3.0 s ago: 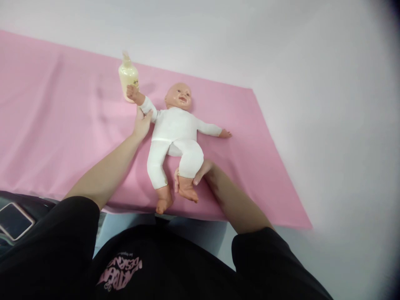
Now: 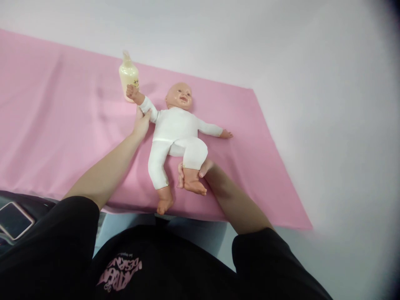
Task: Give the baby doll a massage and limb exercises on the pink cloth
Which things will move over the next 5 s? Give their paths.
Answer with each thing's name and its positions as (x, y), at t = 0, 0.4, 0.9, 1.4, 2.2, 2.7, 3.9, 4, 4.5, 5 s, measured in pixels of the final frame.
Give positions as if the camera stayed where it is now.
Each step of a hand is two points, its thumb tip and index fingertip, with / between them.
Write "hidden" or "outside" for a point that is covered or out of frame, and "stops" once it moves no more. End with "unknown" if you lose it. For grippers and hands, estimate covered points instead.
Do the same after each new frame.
left hand: (153, 105)/(146, 101) (164, 113)/(159, 110) (167, 124)/(171, 119) (164, 117)/(161, 110) (143, 100)/(141, 98) (165, 123)/(166, 110) (128, 103)/(141, 103) (128, 103)/(140, 100) (130, 104)/(150, 107) (154, 112)/(156, 101)
right hand: (201, 177)/(183, 174) (211, 150)/(195, 158) (198, 129)/(191, 143) (198, 130)/(192, 146) (200, 194)/(181, 189) (213, 151)/(196, 156) unknown

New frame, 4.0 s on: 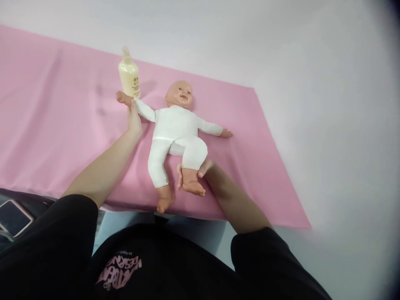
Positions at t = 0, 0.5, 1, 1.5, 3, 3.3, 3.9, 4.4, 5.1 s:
left hand: (128, 101)/(140, 98) (130, 102)/(150, 105) (154, 110)/(156, 98) (171, 128)/(171, 115) (154, 109)/(155, 97) (154, 109)/(154, 98) (170, 129)/(170, 117) (171, 128)/(170, 116) (157, 110)/(159, 99)
right hand: (203, 178)/(176, 179) (200, 190)/(176, 186) (211, 161)/(193, 164) (200, 129)/(193, 140) (206, 150)/(188, 158) (207, 150)/(189, 158) (200, 127)/(194, 140) (200, 127)/(194, 140) (208, 143)/(195, 150)

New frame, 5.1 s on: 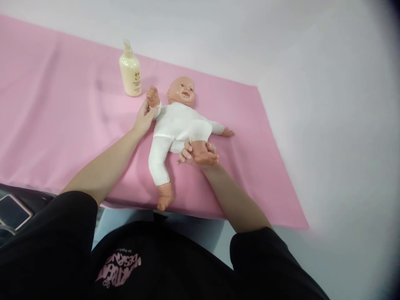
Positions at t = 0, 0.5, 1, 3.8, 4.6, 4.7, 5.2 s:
left hand: (159, 106)/(160, 95) (138, 96)/(149, 93) (127, 93)/(140, 95) (143, 102)/(152, 98) (171, 121)/(171, 110) (171, 120)/(170, 110) (161, 110)/(159, 100)
right hand: (210, 142)/(196, 148) (204, 177)/(181, 177) (215, 164)/(192, 172) (200, 182)/(181, 179) (205, 126)/(195, 137) (207, 128)/(195, 138) (208, 134)/(194, 143)

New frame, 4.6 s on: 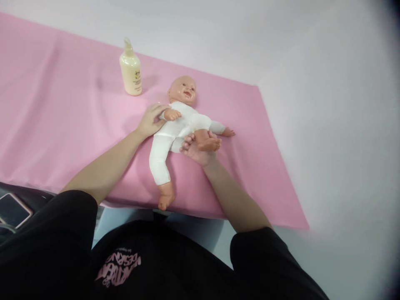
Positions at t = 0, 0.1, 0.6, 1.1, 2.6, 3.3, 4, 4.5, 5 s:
left hand: (172, 120)/(172, 110) (172, 120)/(171, 109) (162, 109)/(160, 99) (150, 100)/(151, 99) (169, 122)/(172, 112) (163, 110)/(162, 101) (146, 98)/(149, 98) (170, 121)/(171, 108) (171, 124)/(174, 111)
right hand: (206, 126)/(196, 137) (208, 128)/(196, 137) (209, 134)/(195, 143) (204, 166)/(178, 165) (210, 126)/(200, 139) (212, 141)/(195, 149) (196, 188)/(174, 182) (217, 148)/(197, 154) (200, 127)/(194, 139)

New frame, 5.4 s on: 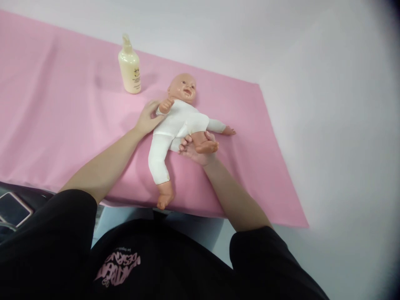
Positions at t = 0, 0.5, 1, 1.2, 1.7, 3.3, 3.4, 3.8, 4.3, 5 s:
left hand: (169, 116)/(167, 106) (152, 95)/(149, 95) (138, 96)/(148, 98) (143, 96)/(147, 96) (172, 121)/(172, 109) (135, 89)/(138, 92) (135, 90)/(138, 92) (138, 92)/(140, 94) (171, 124)/(174, 111) (139, 93)/(137, 92)
right hand: (203, 126)/(195, 139) (207, 169)/(183, 169) (192, 186)/(183, 178) (203, 178)/(184, 176) (206, 129)/(196, 142) unknown

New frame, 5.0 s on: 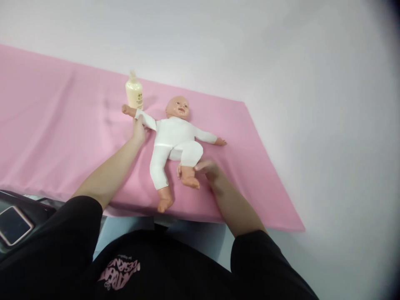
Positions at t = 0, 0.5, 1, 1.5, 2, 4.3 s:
left hand: (143, 112)/(141, 111) (145, 121)/(148, 117) (153, 121)/(159, 123) (172, 134)/(162, 122) (163, 143)/(167, 143) unknown

